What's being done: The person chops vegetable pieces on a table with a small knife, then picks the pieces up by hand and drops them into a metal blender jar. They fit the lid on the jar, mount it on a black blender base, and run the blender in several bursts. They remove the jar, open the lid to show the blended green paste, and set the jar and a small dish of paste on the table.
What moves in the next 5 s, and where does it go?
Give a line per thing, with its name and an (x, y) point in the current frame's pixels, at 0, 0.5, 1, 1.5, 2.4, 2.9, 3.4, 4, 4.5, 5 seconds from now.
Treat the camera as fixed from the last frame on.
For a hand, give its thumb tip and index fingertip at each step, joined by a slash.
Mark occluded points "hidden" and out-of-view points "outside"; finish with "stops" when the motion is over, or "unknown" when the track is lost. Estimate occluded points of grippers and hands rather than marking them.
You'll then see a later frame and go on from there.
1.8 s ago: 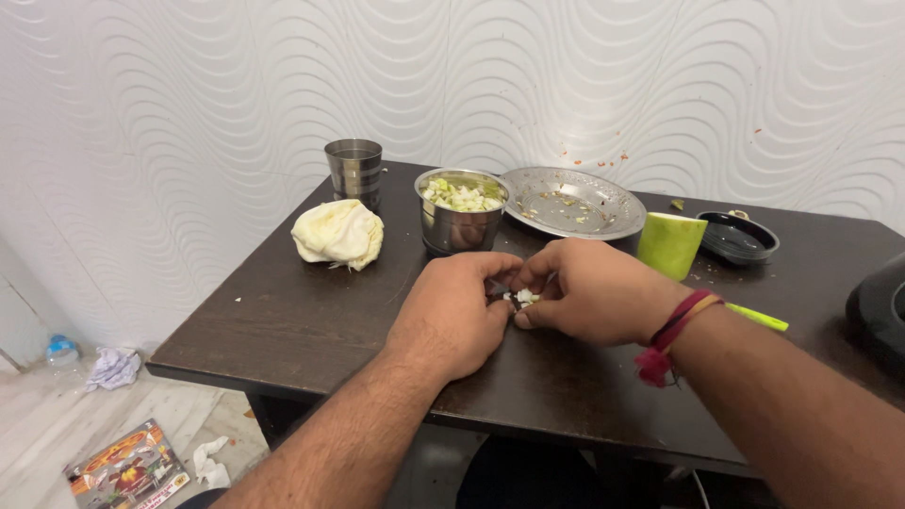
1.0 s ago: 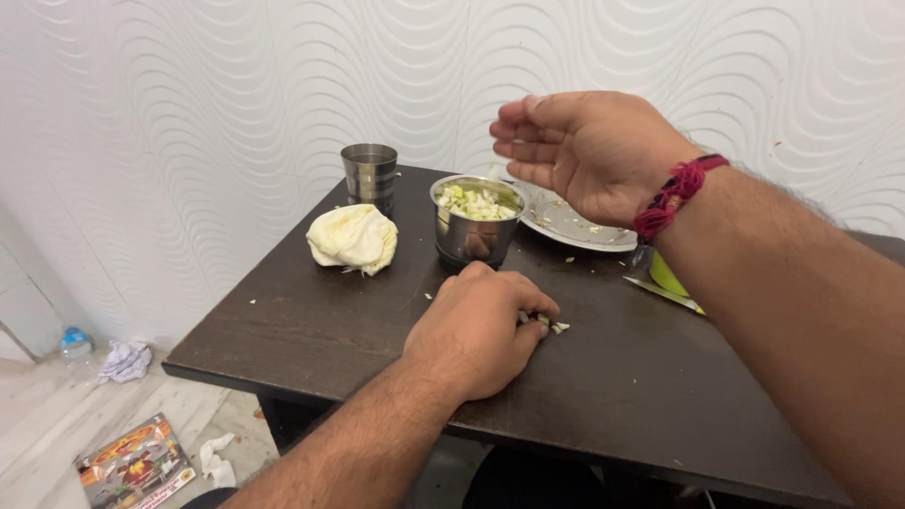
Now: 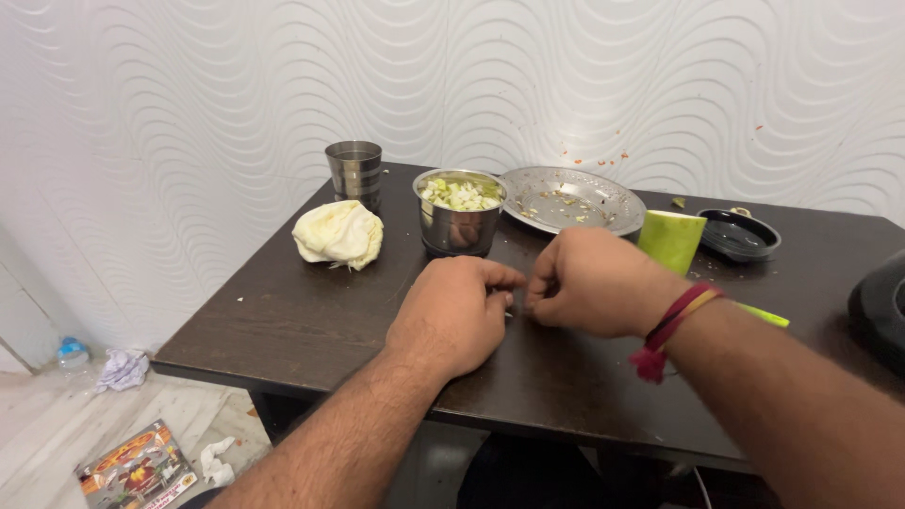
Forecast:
small chopped vegetable bits: (532, 307) hidden hidden hidden hidden (483, 299) (464, 289) hidden hidden hidden
left hand: (507, 298)/(520, 282) (506, 303)/(511, 291) (499, 292)/(508, 268) (489, 285)/(500, 277) (491, 299)/(500, 290) (463, 267)/(481, 248) (439, 271)/(457, 246) (442, 285)/(449, 265) (445, 286)/(447, 277) (435, 282)/(438, 268)
right hand: (532, 313)/(542, 310) (540, 318)/(537, 314) (558, 316)/(547, 311) (541, 269)/(540, 264) (580, 266)/(579, 264) (590, 313)/(571, 303) (463, 315)/(461, 299) (487, 318)/(476, 309) (527, 319)/(507, 311) (531, 313)/(506, 306)

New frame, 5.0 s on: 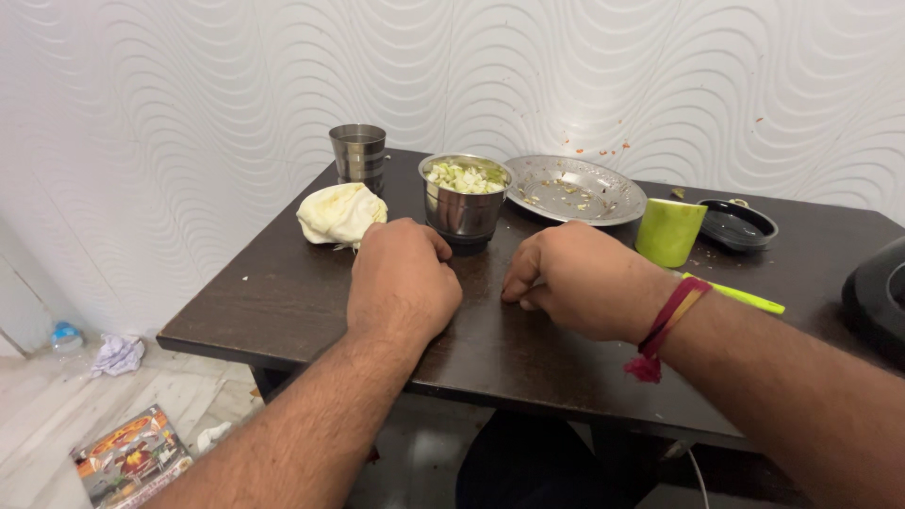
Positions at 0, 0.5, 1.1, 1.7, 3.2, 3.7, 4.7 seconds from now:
left hand: (438, 270)/(441, 257) (452, 279)/(465, 264) (407, 253)/(430, 213) (435, 281)/(456, 263) (430, 262)/(453, 235) (432, 264)/(452, 236) (437, 257)/(431, 210)
right hand: (533, 302)/(508, 294) (533, 295)/(524, 287) (505, 149)/(509, 136) (502, 302)/(508, 291) (517, 317)/(483, 284) (570, 313)/(554, 309) (540, 173)/(540, 152)

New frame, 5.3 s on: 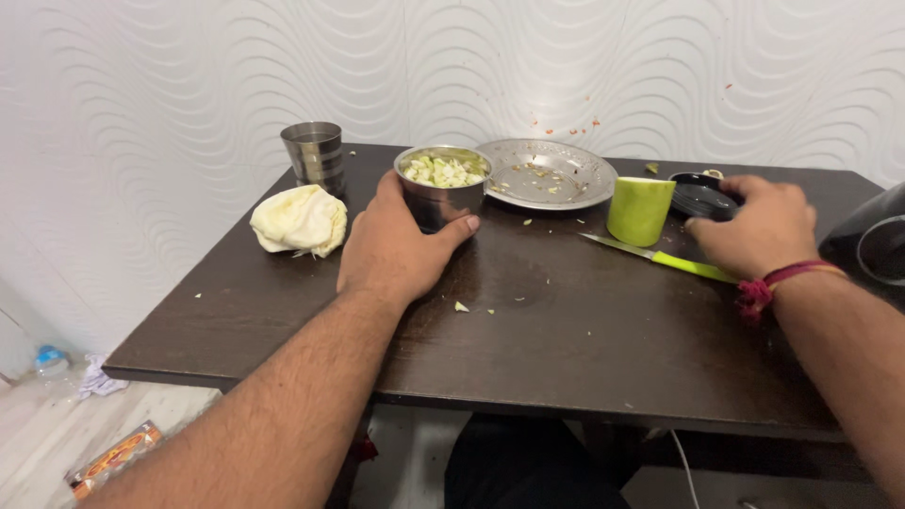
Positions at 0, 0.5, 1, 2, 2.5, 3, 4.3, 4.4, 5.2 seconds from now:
steel blender jar: (443, 192) (456, 197) (460, 204) (457, 216) (454, 212) (450, 213) (467, 212) (461, 215) (450, 228)
black jar lid: (706, 198) (726, 138) (575, 119) (456, 175) (447, 172) (455, 175) (471, 131) (460, 157) (448, 184)
left hand: (473, 227)/(401, 180) (485, 237)/(416, 195) (487, 242)/(421, 191) (491, 247)/(445, 196) (469, 245)/(433, 189) (485, 235)/(429, 131) (490, 250)/(447, 196) (491, 253)/(444, 193) (489, 255)/(448, 209)
right hand: (694, 229)/(722, 194) (708, 163)/(742, 153) (567, 152)/(596, 116) (469, 201)/(440, 147) (433, 237)/(447, 147) (455, 225)/(435, 148) (468, 170)/(451, 119) (459, 223)/(434, 142) (425, 236)/(421, 155)

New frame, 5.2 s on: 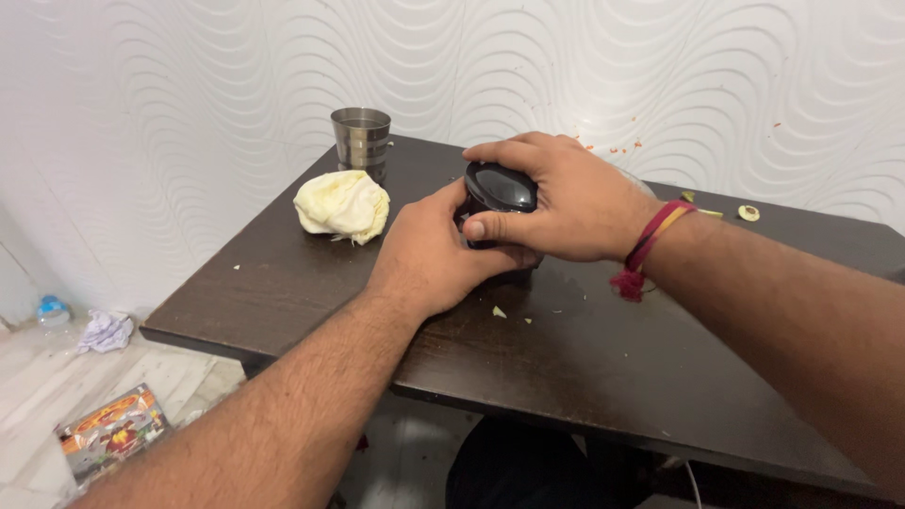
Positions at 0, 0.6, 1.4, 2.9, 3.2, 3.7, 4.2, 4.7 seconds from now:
steel blender jar: (492, 230) (483, 228) (482, 233) (496, 186) (486, 193) (482, 204) (526, 223) (528, 234)
black jar lid: (506, 187) (496, 180) (496, 191) (499, 128) (489, 143) (484, 140) (530, 170) (535, 179)
left hand: (530, 262)/(489, 211) (519, 253)/(486, 211) (525, 266)/(480, 203) (459, 159)/(484, 185) (512, 197)/(435, 156) (476, 176)/(459, 151) (539, 301)/(504, 154) (530, 303)/(505, 162)
right hand: (468, 236)/(470, 155) (449, 222)/(489, 152) (473, 222)/(454, 163) (481, 258)/(520, 134) (481, 270)/(514, 143) (475, 292)/(501, 151) (525, 309)/(547, 173) (536, 229)/(525, 171)

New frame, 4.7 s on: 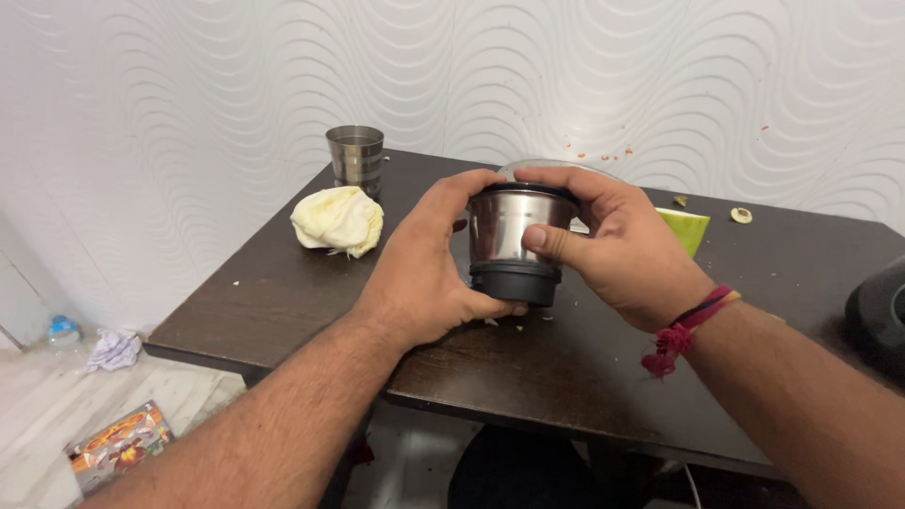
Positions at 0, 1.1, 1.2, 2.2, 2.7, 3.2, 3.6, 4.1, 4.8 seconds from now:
black jar lid: (522, 189) (522, 187) (533, 186) (527, 189) (524, 191) (534, 186) (523, 190) (518, 179) (508, 177)
left hand: (523, 311)/(492, 174) (516, 296)/(488, 169) (504, 301)/(486, 170) (510, 308)/(494, 178) (499, 289)/(501, 175) (508, 306)/(508, 158) (521, 304)/(486, 181) (517, 300)/(474, 176) (491, 180)/(486, 178)
right hand: (524, 238)/(512, 182) (515, 314)/(543, 185) (517, 312)/(552, 188) (518, 328)/(557, 172) (510, 315)/(568, 169) (507, 320)/(548, 184) (511, 326)/(538, 186) (517, 302)/(566, 158) (532, 253)/(536, 183)

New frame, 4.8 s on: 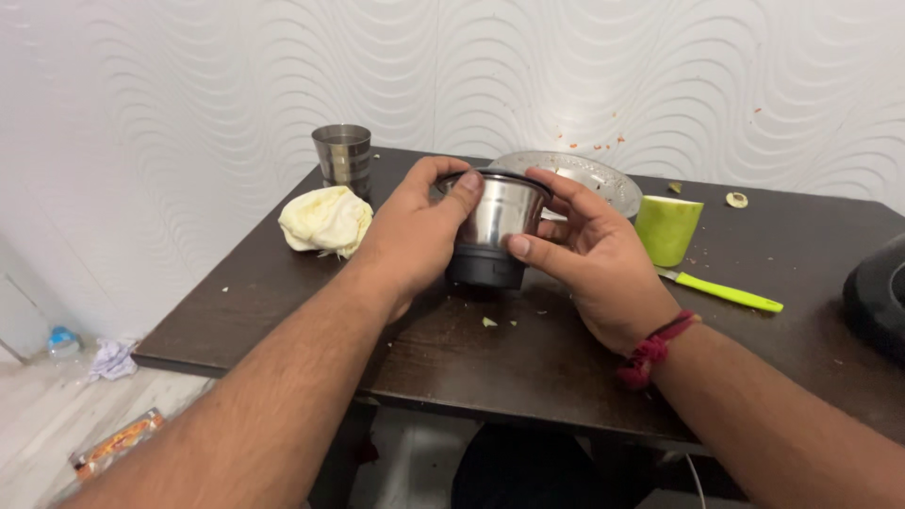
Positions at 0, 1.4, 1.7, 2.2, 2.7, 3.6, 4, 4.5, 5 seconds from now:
steel blender jar: (493, 229) (591, 218) (790, 218) outside outside outside outside outside outside
black jar lid: (495, 175) (591, 166) (810, 151) outside outside outside outside outside outside
left hand: (477, 179)/(474, 176) (583, 182)/(541, 144) (781, 172)/(699, 110) outside outside outside outside outside outside
right hand: (520, 250)/(524, 180) (583, 220)/(602, 158) (780, 226)/(843, 115) outside outside outside outside outside outside

